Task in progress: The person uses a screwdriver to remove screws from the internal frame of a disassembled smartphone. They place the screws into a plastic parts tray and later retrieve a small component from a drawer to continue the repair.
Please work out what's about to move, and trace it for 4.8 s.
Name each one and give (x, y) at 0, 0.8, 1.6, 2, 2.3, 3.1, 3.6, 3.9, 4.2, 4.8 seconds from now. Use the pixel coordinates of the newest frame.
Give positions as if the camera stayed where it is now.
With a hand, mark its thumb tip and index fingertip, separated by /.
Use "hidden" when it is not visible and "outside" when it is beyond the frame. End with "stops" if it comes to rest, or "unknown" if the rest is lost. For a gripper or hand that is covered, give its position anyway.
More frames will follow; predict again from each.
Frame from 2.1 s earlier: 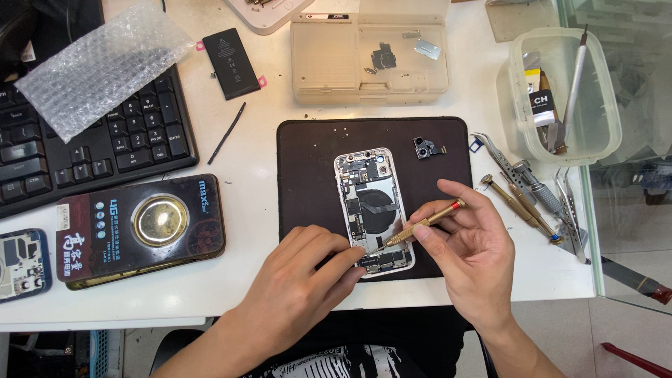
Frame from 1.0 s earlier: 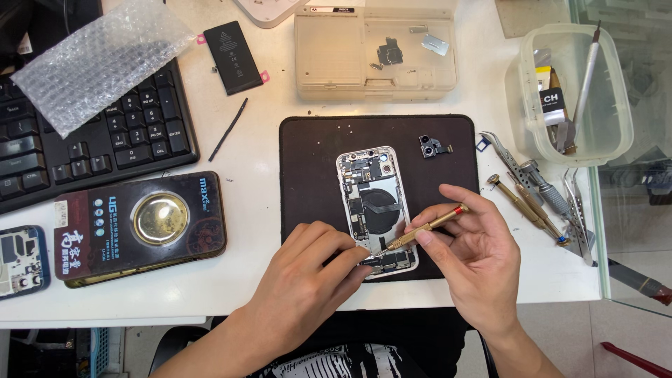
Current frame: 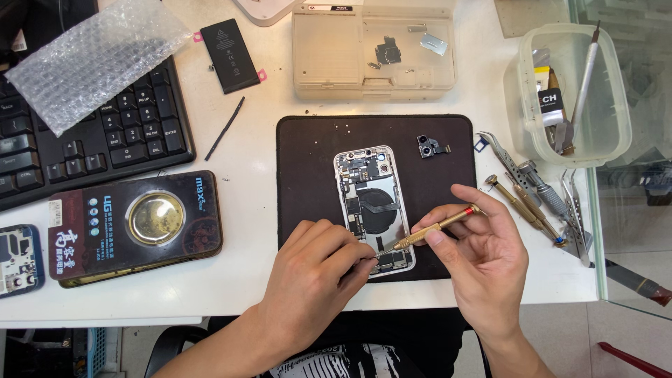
gold screwdriver with red band: (433, 229) (443, 231) (417, 326) (415, 332) (396, 274) (383, 249) (397, 270) (395, 273) (517, 240) (387, 98)
left hand: (373, 267)/(369, 259) (304, 209)/(298, 197) (370, 316)/(379, 275) (361, 318)/(369, 280) (340, 284)/(339, 256) (341, 287)/(353, 257) (355, 284)/(353, 255) (357, 284)/(354, 257) (359, 288)/(355, 258) (353, 287)/(345, 256)
right hand: (433, 232)/(454, 187) (443, 236)/(465, 191) (393, 323)/(397, 301) (392, 314)/(394, 296) (384, 271)/(386, 256) (371, 260)/(371, 250) (397, 274)/(386, 253) (403, 277)/(387, 254) (480, 225)/(467, 207) (367, 107)/(400, 40)

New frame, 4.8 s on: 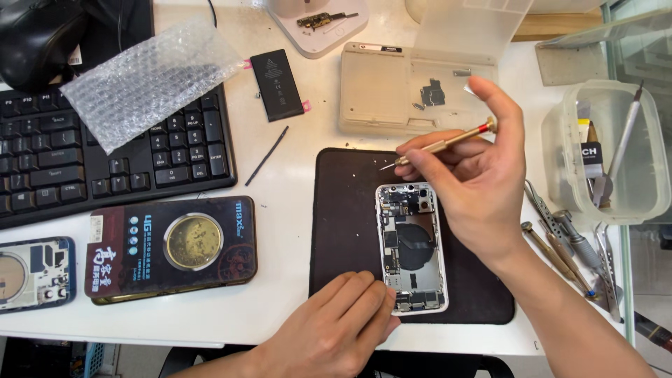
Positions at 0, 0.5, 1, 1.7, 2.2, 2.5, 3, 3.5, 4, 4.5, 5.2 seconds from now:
gold screwdriver with red band: (443, 145) (409, 149) (411, 152) (459, 292) (451, 286) (448, 286) (448, 286) (449, 288) (449, 306) (437, 304) (419, 304)
left hand: (391, 328)/(384, 296) (393, 323)/(384, 292) (393, 320)/(383, 291) (397, 316)/(393, 287) (386, 322)/(392, 290) (386, 321)/(391, 289) (385, 324)/(393, 289) (395, 326)/(392, 292) (396, 323)/(393, 291) stops
right hand: (421, 151)/(463, 92) (394, 157)/(423, 133) (395, 160)/(421, 127) (446, 292)/(481, 239) (445, 286)/(474, 238) (442, 286)/(471, 238) (442, 287)/(469, 237) (445, 290)/(478, 240) (431, 307)/(473, 285) (424, 305)/(452, 286) (425, 321)/(415, 309)

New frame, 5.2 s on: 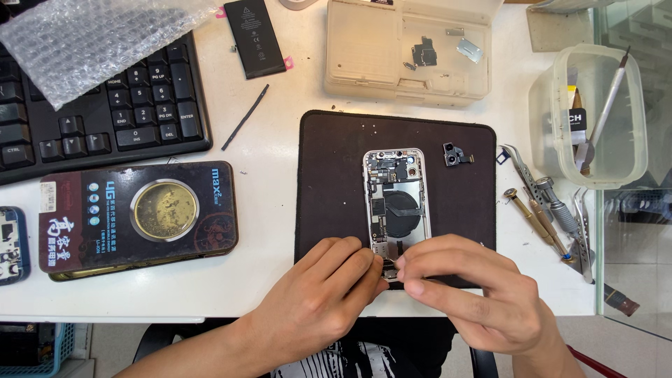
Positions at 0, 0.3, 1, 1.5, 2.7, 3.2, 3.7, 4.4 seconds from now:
gold screwdriver with red band: (412, 273) (410, 267) (411, 270) (409, 271) (472, 256) (463, 100) (437, 100) (470, 94)
left hand: (382, 292)/(375, 266) (383, 293)/(377, 267) (381, 292)/(375, 266) (379, 293)/(374, 267) (379, 289)/(374, 255) (381, 291)/(369, 254) (383, 293)/(370, 259) (367, 281)/(371, 268)
right hand: (417, 290)/(409, 277) (415, 277)/(417, 252) (399, 286)/(405, 268) (399, 282)/(401, 268) (458, 255)/(524, 219) (449, 103)/(491, 56) (429, 107)/(455, 58) (457, 102)/(499, 54)

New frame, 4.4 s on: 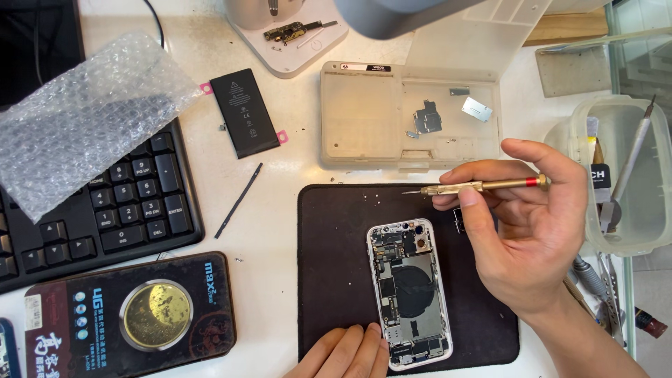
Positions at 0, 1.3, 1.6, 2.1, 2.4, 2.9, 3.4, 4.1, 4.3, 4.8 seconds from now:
gold screwdriver with red band: (481, 186) (490, 176) (486, 175) (524, 271) (494, 341) (463, 343) (460, 341) (460, 343) (460, 344) (458, 358)
left hand: (379, 356)/(383, 342) (383, 367)/(372, 341) (383, 368)/(370, 338) outside/(386, 356) outside/(398, 360) outside/(397, 345) stops
right hand: (467, 191)/(511, 147) (481, 176)/(502, 128) (479, 171)/(499, 127) (516, 270)/(569, 217) (484, 339)/(520, 297) (449, 345)/(489, 302) (446, 343)/(484, 302) (447, 345)/(484, 305) (446, 345)/(485, 305) (442, 355)/(483, 327)

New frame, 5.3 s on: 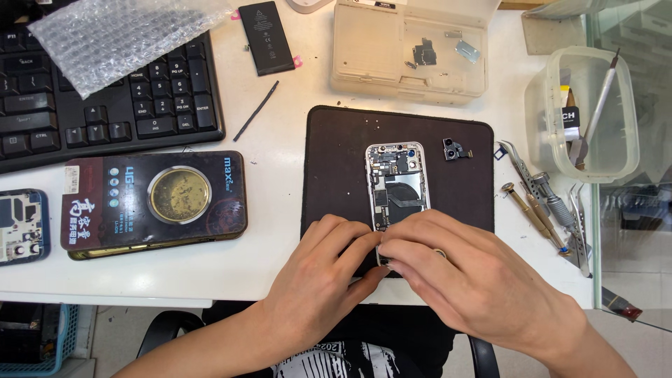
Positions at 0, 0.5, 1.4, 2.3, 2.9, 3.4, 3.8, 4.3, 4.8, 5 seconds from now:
gold screwdriver with red band: (437, 253) hidden hidden hidden (524, 249) (530, 236) (525, 235) (506, 216) (516, 219) (516, 219)
left hand: (381, 278)/(381, 236) (377, 279)/(377, 237) (376, 279)/(373, 238) (374, 280)/(374, 240) (364, 247)/(359, 203) (353, 218)/(355, 183) (341, 194)/(358, 168) (405, 249)/(407, 210) (389, 259)/(390, 218) (383, 274)/(384, 236)
right hand: (406, 273)/(390, 246) (410, 285)/(388, 261) (393, 279)/(388, 249) (398, 272)/(376, 222) (510, 238)/(582, 200) (535, 229)/(573, 204) (525, 230)/(569, 200) (501, 230)/(521, 201) (534, 212)/(546, 197) (543, 217)/(551, 204)

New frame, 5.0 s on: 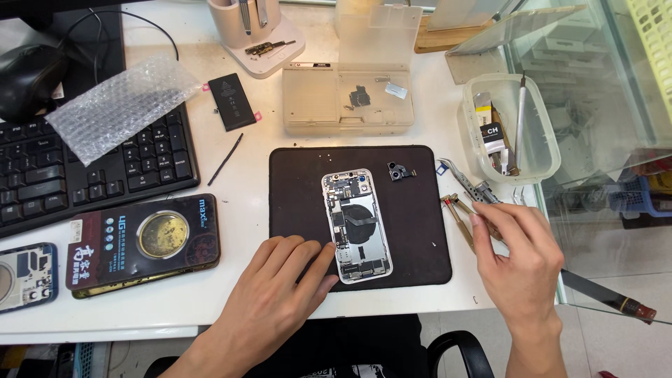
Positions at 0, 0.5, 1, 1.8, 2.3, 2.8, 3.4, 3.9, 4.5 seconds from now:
white desk drawer: hidden hidden hidden hidden (378, 334) (381, 371) outside outside outside
blue adhesive strips with pink tabs: hidden hidden hidden hidden hidden hidden (293, 363) (295, 336) outside
left hand: (331, 285)/(328, 249) outside/(334, 362) outside (329, 359)/(330, 339) (289, 353)/(298, 336) outside outside (299, 354)/(273, 352) outside
right hand: (476, 218)/(478, 204) (439, 260)/(440, 252) (435, 266)/(433, 264) (387, 320)/(371, 296) (415, 376)/(390, 348) outside/(464, 373) outside outside outside/(429, 376)

